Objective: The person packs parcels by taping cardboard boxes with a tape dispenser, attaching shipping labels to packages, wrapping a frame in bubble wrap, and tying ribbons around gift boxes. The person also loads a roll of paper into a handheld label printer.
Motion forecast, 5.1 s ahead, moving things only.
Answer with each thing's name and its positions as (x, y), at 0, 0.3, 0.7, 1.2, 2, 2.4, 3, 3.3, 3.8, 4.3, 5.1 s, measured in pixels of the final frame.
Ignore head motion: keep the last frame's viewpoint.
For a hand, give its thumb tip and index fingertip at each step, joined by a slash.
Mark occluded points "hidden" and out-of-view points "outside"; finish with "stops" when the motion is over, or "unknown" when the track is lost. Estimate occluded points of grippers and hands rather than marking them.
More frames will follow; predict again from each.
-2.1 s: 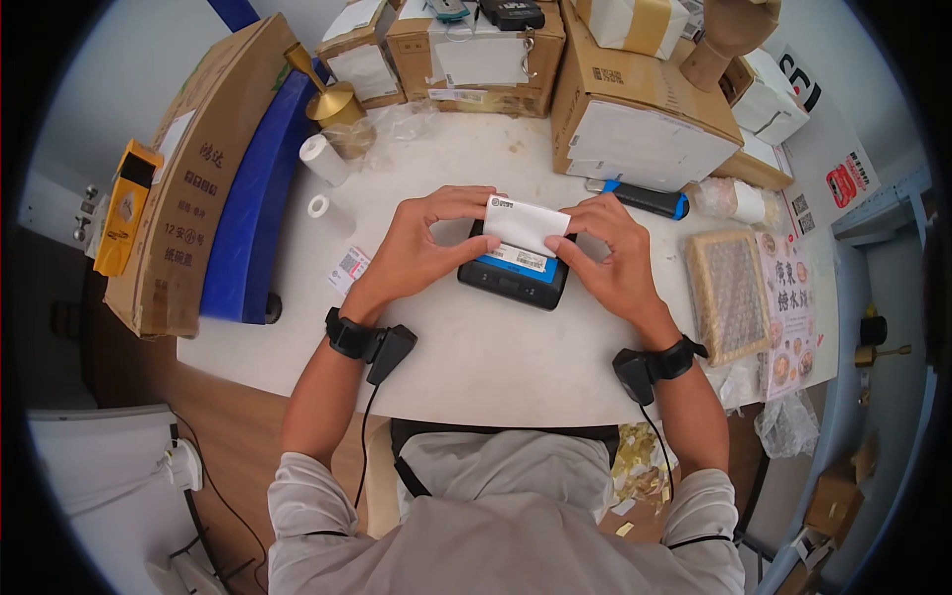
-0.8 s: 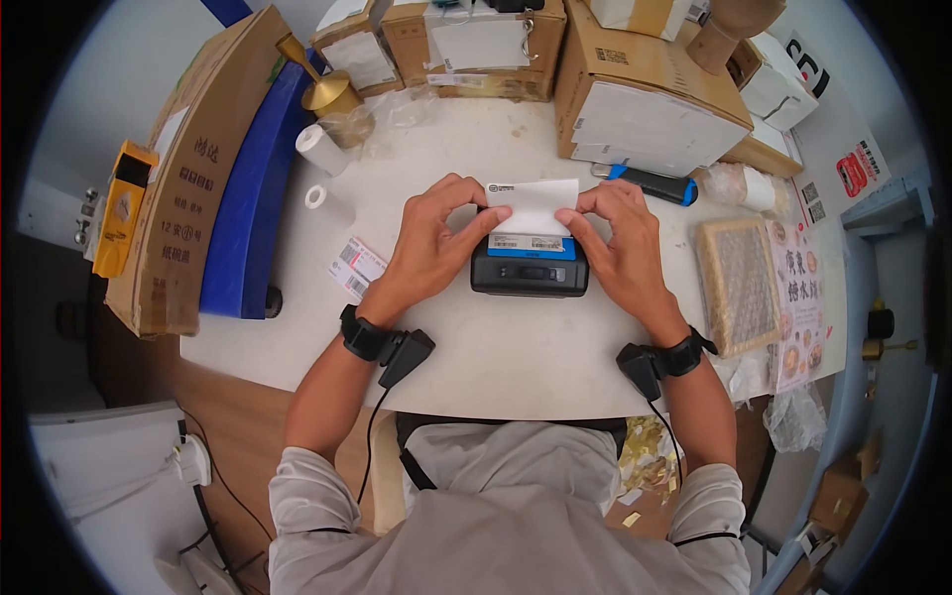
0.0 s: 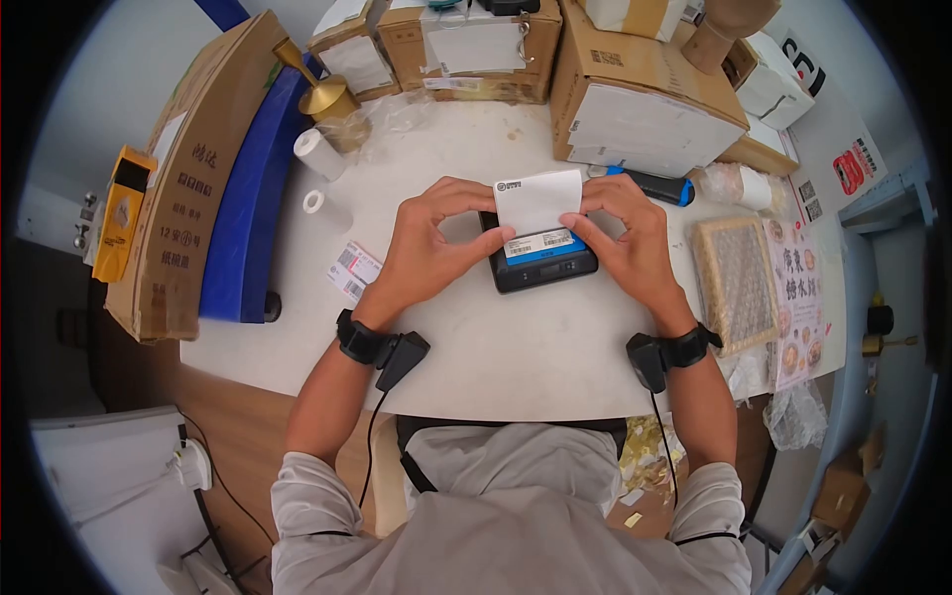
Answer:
black and blue label printer: (538, 247) (538, 243) (537, 243) (533, 254) (520, 251) (500, 227) (496, 212) (503, 210) (490, 184) (485, 191) (497, 201)
left hand: (504, 231)/(503, 211) (505, 233)/(501, 220) (502, 215)/(489, 212) (496, 203)/(481, 211) (492, 201)/(481, 208) (428, 155)/(437, 139) (486, 199)/(455, 144) (512, 269)/(476, 151) (480, 238)/(447, 127) (436, 167)/(420, 141) (452, 176)/(444, 160)
right hand: (568, 222)/(577, 210) (567, 221)/(574, 212) (568, 207)/(579, 202) (566, 202)/(581, 197) (569, 205)/(576, 191) (590, 186)/(584, 188) (572, 202)/(568, 226) (571, 200)/(567, 211) (573, 208)/(576, 187) (574, 213)/(573, 191) (574, 199)/(568, 189)

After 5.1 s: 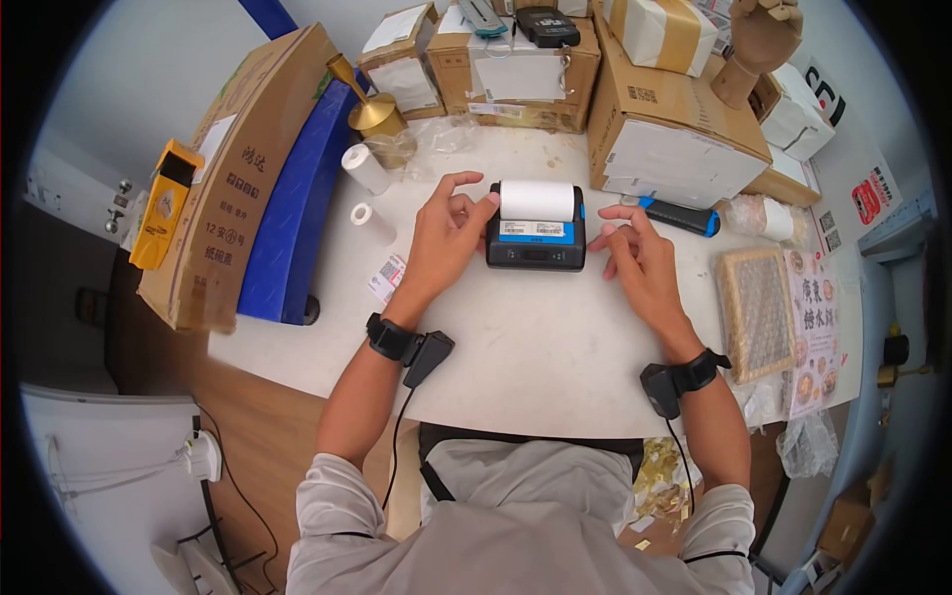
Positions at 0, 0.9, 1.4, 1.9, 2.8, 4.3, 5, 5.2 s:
black and blue label printer: (535, 226) (541, 216) (543, 217) (554, 211) (555, 213) (540, 190) (521, 179) (516, 176)
gold candlestick base with stem: (381, 126) (381, 126) (381, 126) (381, 126) (381, 126) (381, 126) (370, 111) (346, 86)
small gold candle cup: (341, 68) (341, 68) (341, 68) (341, 68) (341, 68) (341, 68) (349, 48) outside
left hand: (495, 200)/(487, 184) (471, 194)/(477, 181) (477, 210)/(484, 187) (506, 212)/(494, 176) (499, 207)/(490, 174) (518, 227)/(490, 164) (519, 220)/(497, 184) (513, 213)/(493, 173)
right hand: (608, 228)/(602, 218) (602, 230)/(616, 207) (590, 244)/(604, 212) (603, 232)/(611, 205) (592, 247)/(612, 198) (563, 176)/(573, 163) (359, 85)/(376, 77) (351, 45)/(376, 42)

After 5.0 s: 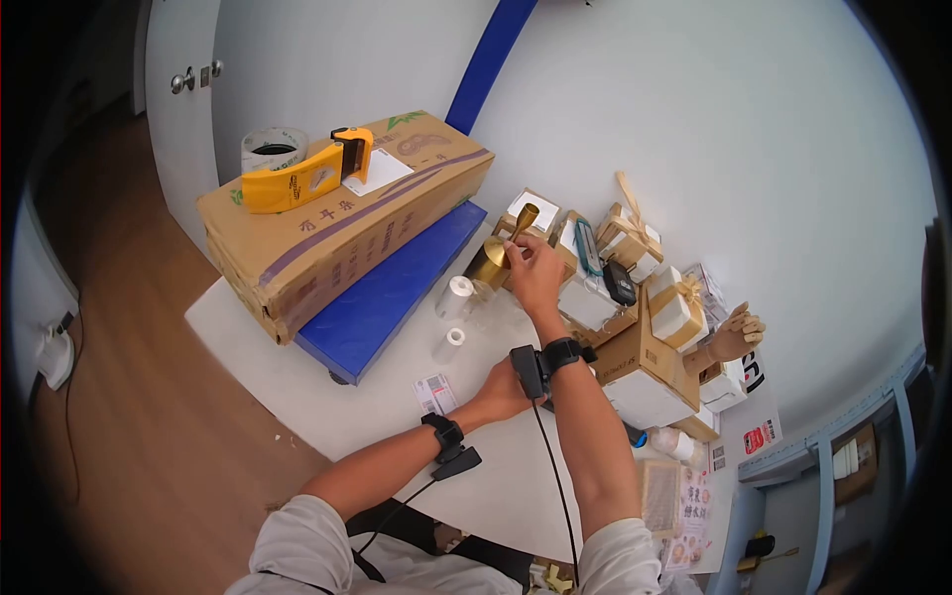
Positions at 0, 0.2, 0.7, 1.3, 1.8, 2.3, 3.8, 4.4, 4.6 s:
gold candlestick base with stem: (492, 262) (523, 252) (582, 435) (561, 460) (588, 455) (591, 448) stops
small gold candle cup: (527, 217) (603, 220) (620, 377) (563, 382) (568, 408) stops
left hand: (546, 397)/(540, 367) (543, 390)/(540, 358) (550, 372)/(550, 360) (568, 404)/(570, 398) (556, 387)/(548, 414) (543, 366)/(530, 395) (551, 411)/(544, 403) (560, 412)/(555, 400) (560, 416)/(555, 402)
right hand: (508, 244)/(516, 245) (560, 242)/(564, 247) (604, 407)/(594, 401) (564, 438)/(558, 404) (587, 478)/(583, 427) (593, 470)/(602, 422) (587, 471)/(595, 428) stops

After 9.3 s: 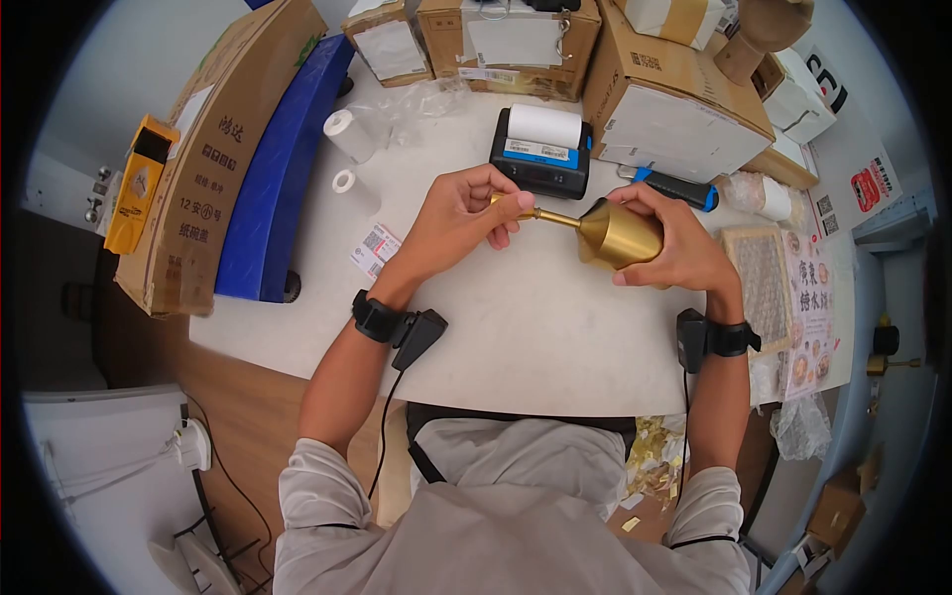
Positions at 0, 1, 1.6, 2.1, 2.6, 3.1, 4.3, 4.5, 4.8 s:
small gold candle cup: (512, 205) (447, 195) (502, 195) (513, 199) stops
left hand: (531, 215)/(522, 204) (453, 163)/(450, 204) (517, 186)/(512, 192) (530, 209)/(524, 197) (529, 209)/(516, 200) (528, 211)/(519, 200) (513, 220)/(512, 200) (516, 213)/(510, 202) (518, 208)/(510, 205)

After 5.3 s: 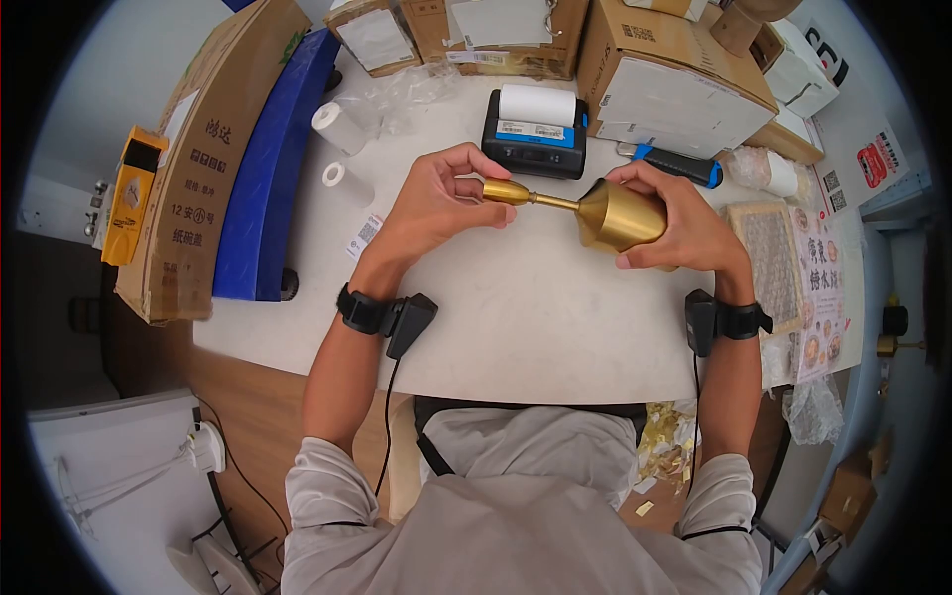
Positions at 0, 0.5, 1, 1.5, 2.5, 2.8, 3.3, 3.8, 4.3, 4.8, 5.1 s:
left hand: (512, 211)/(506, 181) (520, 195)/(506, 184) (514, 190)/(510, 177) (502, 196)/(508, 172) (515, 195)/(508, 193) (508, 200)/(504, 178) (514, 178)/(507, 169) (512, 177)/(503, 201) (501, 160)/(495, 195) (507, 157)/(506, 189) (526, 182)/(503, 225)

